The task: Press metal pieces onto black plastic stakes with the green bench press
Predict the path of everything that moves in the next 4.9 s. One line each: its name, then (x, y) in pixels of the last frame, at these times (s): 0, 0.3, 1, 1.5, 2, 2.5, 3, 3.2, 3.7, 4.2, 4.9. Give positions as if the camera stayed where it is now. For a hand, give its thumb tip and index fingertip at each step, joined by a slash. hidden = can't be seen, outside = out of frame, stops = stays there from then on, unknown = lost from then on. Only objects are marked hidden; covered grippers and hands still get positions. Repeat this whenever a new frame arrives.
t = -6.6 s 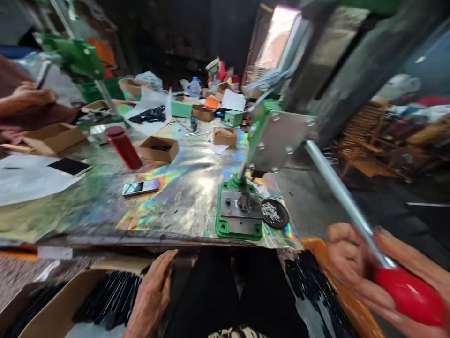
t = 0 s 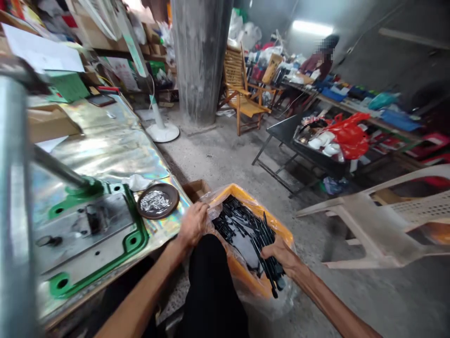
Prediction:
bunch of black plastic stakes: (270, 255) (224, 312) outside outside outside outside outside outside outside hidden hidden
left hand: (209, 214)/(213, 211) (143, 294)/(167, 273) unknown
right hand: (264, 252)/(263, 246) (223, 320)/(223, 295) outside (4, 260)/outside outside (15, 253)/outside outside (93, 303)/(54, 302) (241, 246)/(236, 241) unknown

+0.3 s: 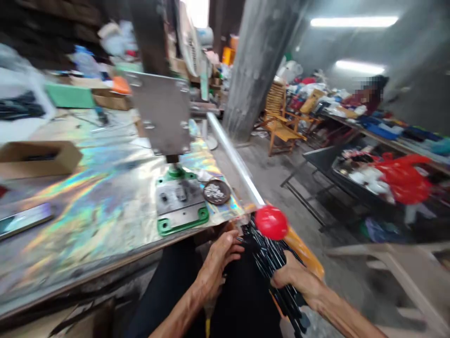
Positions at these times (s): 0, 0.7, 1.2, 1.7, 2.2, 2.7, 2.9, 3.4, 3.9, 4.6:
bunch of black plastic stakes: (278, 277) (102, 222) (128, 207) (127, 199) (129, 203) (129, 198) (129, 198) (129, 198) hidden hidden
single black plastic stake: hidden (3, 244) (41, 222) (103, 206) (104, 206) hidden hidden hidden hidden hidden
left hand: (230, 238)/(238, 235) outside/(5, 249) (28, 228)/(39, 228) (102, 214)/(106, 210) (106, 214)/(109, 208) (107, 210)/(111, 206) (111, 210)/(111, 206) (242, 218)/(248, 214) (248, 203)/(248, 205) (247, 203)/(248, 204)
right hand: (278, 280)/(276, 266) (102, 232)/(99, 226) (132, 201)/(123, 207) (119, 201)/(119, 204) (138, 199)/(112, 203) (133, 207)/(113, 199) (197, 235)/(182, 225) (277, 248)/(273, 243) unknown

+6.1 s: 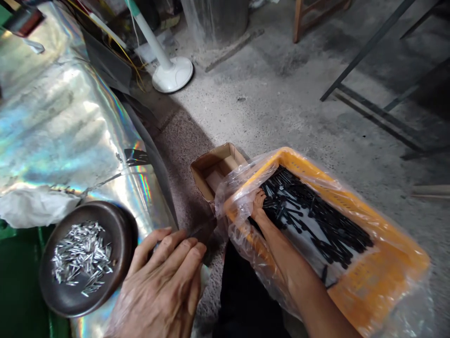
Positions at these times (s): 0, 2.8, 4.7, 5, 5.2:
bunch of black plastic stakes: hidden (327, 251) hidden hidden outside
left hand: (191, 268)/(210, 254) (201, 271)/(202, 268) unknown
right hand: (249, 195)/(252, 189) (309, 222)/(309, 224) outside outside outside

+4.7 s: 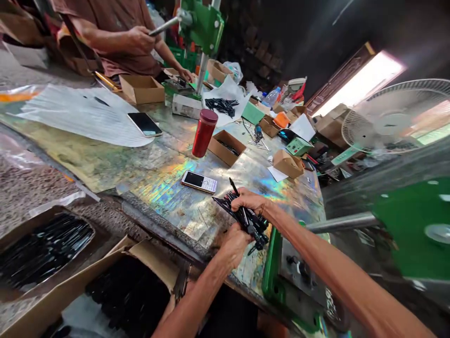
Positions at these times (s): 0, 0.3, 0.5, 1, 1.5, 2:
bunch of black plastic stakes: (241, 211) (237, 203) (236, 202) (241, 205) (244, 206) (262, 209)
left hand: (257, 237)/(254, 228) (255, 215)/(254, 215) (258, 220)/(257, 217) (239, 228)/(244, 231) (244, 241)/(243, 235) (246, 247)/(249, 238)
right hand: (235, 209)/(232, 206) (235, 206)/(225, 203) (239, 206)/(223, 203) (241, 210)/(225, 203) (241, 211)/(229, 203) (286, 236)/(279, 219)

